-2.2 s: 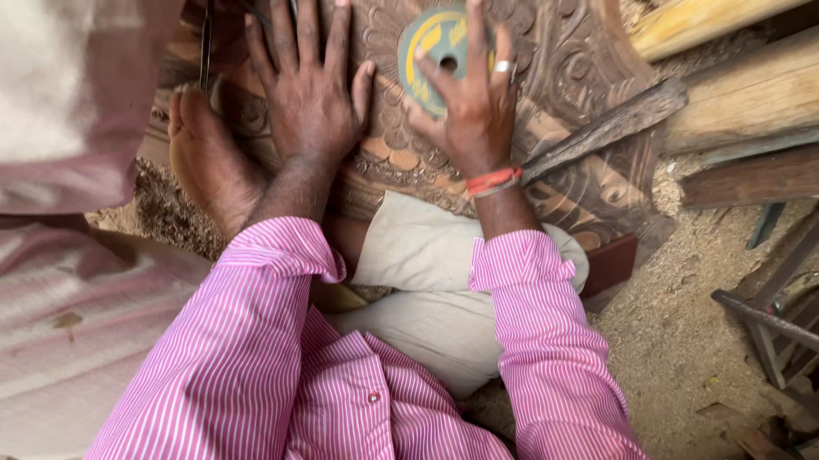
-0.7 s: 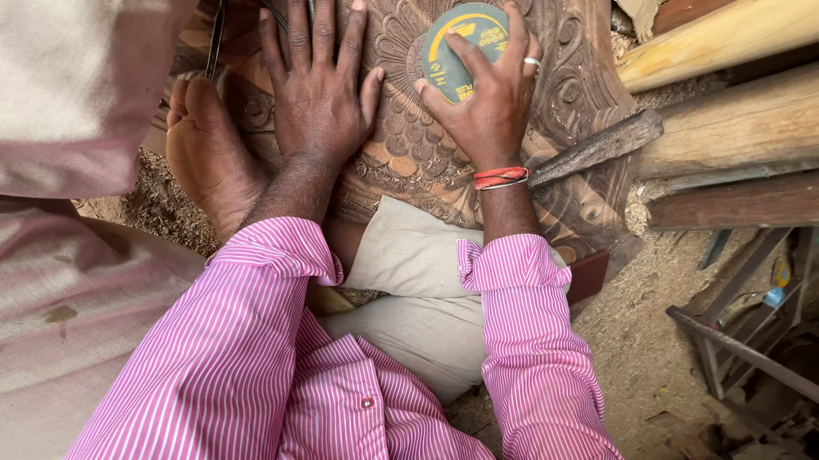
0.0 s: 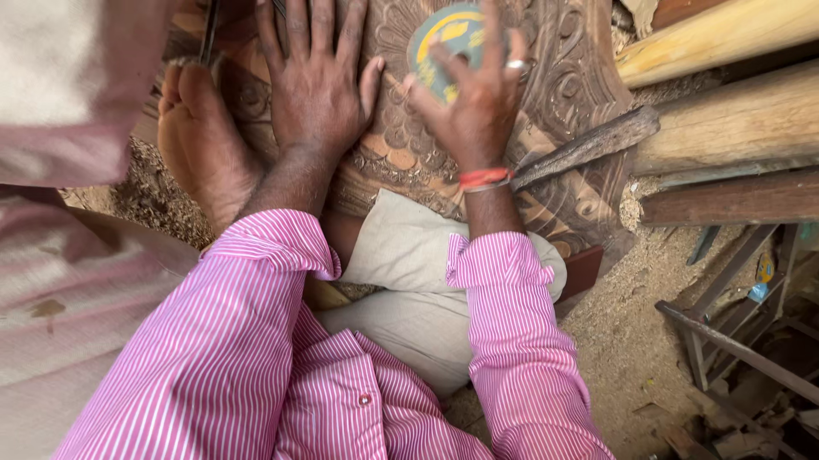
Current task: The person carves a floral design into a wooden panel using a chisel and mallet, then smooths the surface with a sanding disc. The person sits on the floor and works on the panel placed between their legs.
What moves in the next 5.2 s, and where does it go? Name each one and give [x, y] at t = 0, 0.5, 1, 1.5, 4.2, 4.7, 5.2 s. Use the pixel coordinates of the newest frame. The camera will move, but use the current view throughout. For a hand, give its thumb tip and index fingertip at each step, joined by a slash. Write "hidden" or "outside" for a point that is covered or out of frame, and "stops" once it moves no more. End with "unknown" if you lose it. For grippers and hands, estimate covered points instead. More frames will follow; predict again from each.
round green and yellow sanding disc: [454, 54] [505, 66] [454, 111] [450, 139] [482, 92] [503, 76] [503, 68]
right hand: [414, 84]/[436, 46] [451, 84]/[481, 39] [430, 158]/[438, 117] [426, 163]/[438, 128] [466, 106]/[474, 88] [500, 108]/[508, 89] [487, 97]/[501, 89]

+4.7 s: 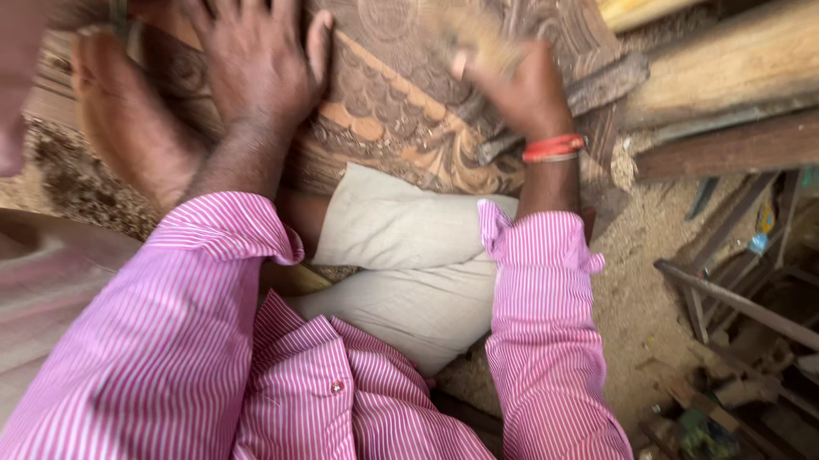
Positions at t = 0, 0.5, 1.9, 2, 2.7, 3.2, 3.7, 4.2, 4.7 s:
round green and yellow sanding disc: [468, 34] [467, 24] outside outside outside [486, 21] [472, 50] [456, 78] [425, 91]
right hand: [467, 69]/[476, 48] [453, 57]/[468, 49] outside outside outside [471, 41]/[479, 30] [456, 60]/[464, 52] [434, 83]/[441, 76] [416, 94]/[432, 79]

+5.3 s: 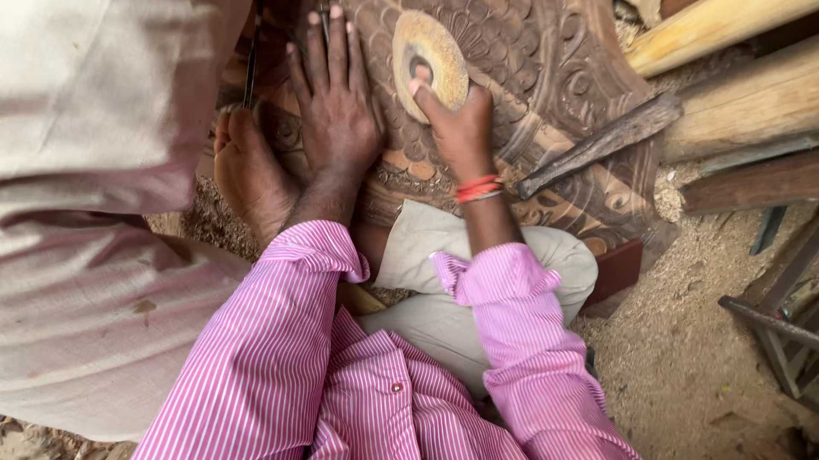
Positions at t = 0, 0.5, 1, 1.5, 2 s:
round green and yellow sanding disc: [429, 66] [450, 98] [435, 140] [429, 130] [433, 116]
left hand: [363, 83]/[342, 23] [366, 86]/[341, 29] [364, 93]/[344, 35] [374, 96]/[346, 38] [375, 97]/[353, 46]
right hand: [414, 87]/[423, 87] [440, 116]/[446, 99] [412, 187]/[422, 119] [399, 162]/[414, 105] [398, 143]/[412, 104]

